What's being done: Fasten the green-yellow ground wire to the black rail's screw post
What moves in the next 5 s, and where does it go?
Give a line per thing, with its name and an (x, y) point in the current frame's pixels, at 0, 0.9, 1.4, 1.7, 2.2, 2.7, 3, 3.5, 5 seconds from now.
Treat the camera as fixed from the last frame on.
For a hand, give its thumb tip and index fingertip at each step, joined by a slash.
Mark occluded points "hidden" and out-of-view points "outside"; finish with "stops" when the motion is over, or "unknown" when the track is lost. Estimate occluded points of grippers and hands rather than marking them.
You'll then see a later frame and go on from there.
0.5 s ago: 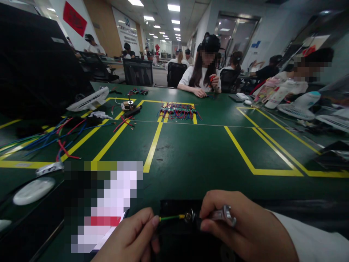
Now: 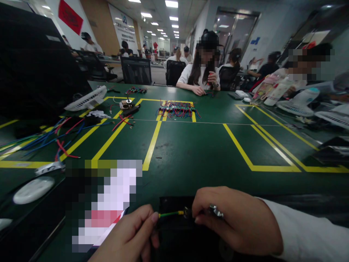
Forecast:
small silver wrench: (215, 211) (216, 214) (217, 208) (217, 204) (219, 211) (214, 208) (214, 209) (215, 211) (216, 215)
right hand: (200, 219)/(196, 222) (197, 222)/(199, 223) (201, 214)/(196, 223) (200, 210)/(194, 222) (199, 218)/(199, 220) (200, 218)/(195, 223) (203, 215)/(196, 223) (199, 223)/(198, 223) (196, 220)/(198, 222)

